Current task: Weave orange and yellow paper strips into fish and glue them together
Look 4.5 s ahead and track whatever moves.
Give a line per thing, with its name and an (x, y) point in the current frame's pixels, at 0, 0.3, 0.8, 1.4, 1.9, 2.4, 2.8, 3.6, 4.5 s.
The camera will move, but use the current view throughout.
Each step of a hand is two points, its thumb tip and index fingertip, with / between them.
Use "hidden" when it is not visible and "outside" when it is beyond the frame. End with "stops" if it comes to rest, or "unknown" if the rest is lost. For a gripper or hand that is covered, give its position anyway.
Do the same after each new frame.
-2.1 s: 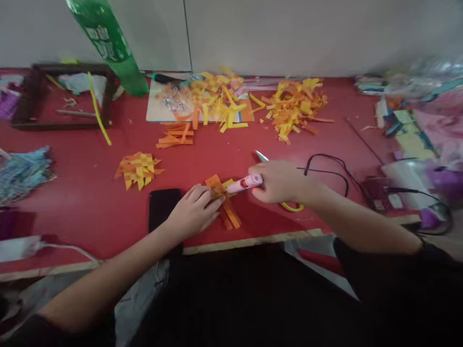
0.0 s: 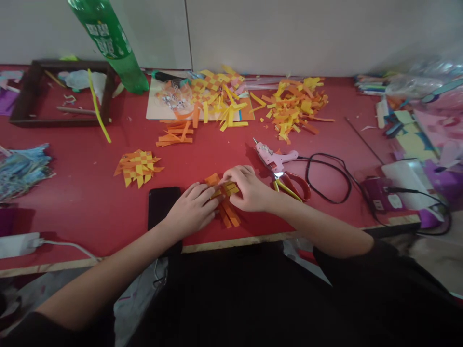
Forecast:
right hand: (234, 194)/(225, 183) (226, 194)/(223, 194) (223, 190)/(216, 195) (229, 196)/(216, 192) (226, 191)/(210, 194) (217, 190)/(217, 197) (219, 189)/(219, 193) (221, 192)/(224, 193) (225, 187)/(231, 189)

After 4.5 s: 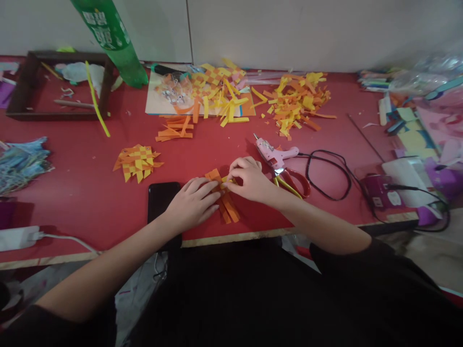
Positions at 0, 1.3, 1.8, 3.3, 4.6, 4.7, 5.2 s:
left hand: (217, 205)/(221, 193) (216, 205)/(222, 192) (217, 204)/(224, 186) (212, 182)/(214, 166) (230, 185)/(224, 157) (229, 187)/(225, 155) (231, 188)/(219, 149)
right hand: (224, 183)/(230, 185) (227, 181)/(236, 185) (227, 181)/(236, 180) (231, 184)/(231, 181) (231, 182)/(233, 183) (231, 184)/(236, 185) (234, 187)/(236, 186)

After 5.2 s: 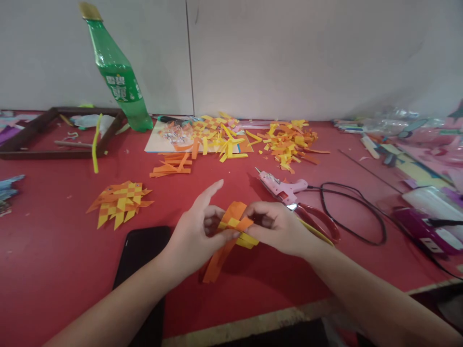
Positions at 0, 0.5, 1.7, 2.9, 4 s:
pink hot glue gun: (279, 187) (279, 187) (282, 191) (282, 228) hidden
orange and yellow paper strip weave with long loose ends: (233, 228) (234, 226) (223, 215) stops
left hand: (239, 231)/(220, 183) (234, 230)/(223, 221) (220, 216)/(216, 205) (222, 216)/(213, 188) (216, 217)/(217, 191)
right hand: (243, 230)/(245, 229) (240, 223)/(243, 224) (303, 193)/(285, 183) (277, 224)/(274, 219) unknown

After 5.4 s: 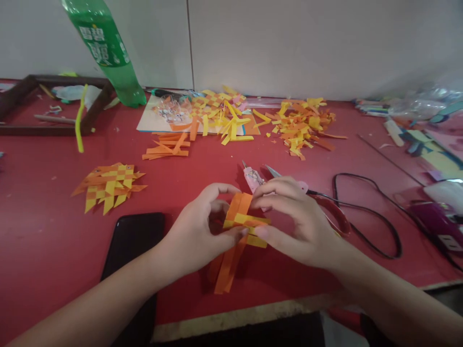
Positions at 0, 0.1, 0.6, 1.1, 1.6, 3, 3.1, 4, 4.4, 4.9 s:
orange and yellow paper strip weave with long loose ends: (239, 227) (240, 226) (241, 224) (239, 219) (243, 210) (256, 235) (249, 216) (237, 208) (239, 208) (242, 205)
left hand: (247, 229)/(238, 198) (247, 231)/(240, 200) (249, 224)/(240, 204) (249, 217)/(235, 199) (247, 208)/(241, 204) (242, 229)/(257, 229) (241, 220)/(244, 214) (236, 208)/(228, 194) (237, 205)/(232, 197) (237, 202)/(238, 193)
right hand: (256, 222)/(253, 211) (252, 220)/(254, 219) (253, 214)/(255, 224) (246, 228)/(253, 222) (259, 211)/(255, 213) (262, 221)/(258, 223) (259, 216)/(259, 219) (263, 206)/(260, 206) (258, 221)/(251, 230) (251, 220)/(246, 226)

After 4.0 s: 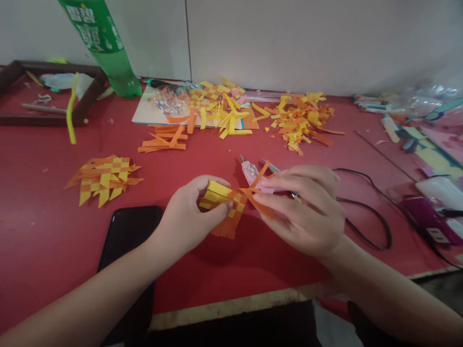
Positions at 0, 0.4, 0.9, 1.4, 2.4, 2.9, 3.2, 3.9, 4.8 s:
pink hot glue gun: (259, 180) (259, 180) (259, 180) (259, 180) (301, 192) (285, 209) (286, 212) stops
orange and yellow paper strip weave with long loose ends: (234, 201) (236, 201) (239, 198) (244, 199) (226, 191) (226, 194) stops
left hand: (233, 202)/(225, 188) (234, 198)/(229, 190) (235, 195)/(236, 186) (244, 200)/(246, 194) (224, 187)/(218, 182) (219, 200)/(222, 179) (215, 200)/(223, 179) (214, 201)/(224, 182) (215, 202)/(225, 184)
right hand: (260, 199)/(258, 199) (256, 214)/(248, 222) (249, 213)/(243, 219) (253, 231)/(236, 243) (288, 204)/(288, 184) (280, 210)/(275, 200) (283, 208)/(280, 203) (286, 209)/(282, 204) (285, 211)/(286, 207)

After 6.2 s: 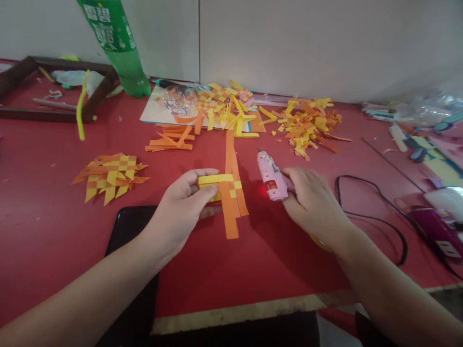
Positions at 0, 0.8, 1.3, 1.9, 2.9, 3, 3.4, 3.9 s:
pink hot glue gun: (271, 175) (254, 181) stops
orange and yellow paper strip weave with long loose ends: (229, 190) (249, 209) (251, 211) (250, 210) (254, 222) stops
left hand: (219, 183)/(217, 175) (240, 204)/(242, 194) (246, 201)/(246, 203) (248, 202)/(249, 208) (253, 211)/(257, 222) (254, 216)/(254, 226) (257, 213)/(249, 216) (257, 215)/(245, 222)
right hand: (286, 190)/(279, 180) (260, 210)/(270, 198) (258, 212)/(262, 204) (256, 214)/(259, 207) (259, 214)/(272, 209) (259, 214)/(278, 201) (265, 214)/(287, 182) (262, 214)/(276, 195)

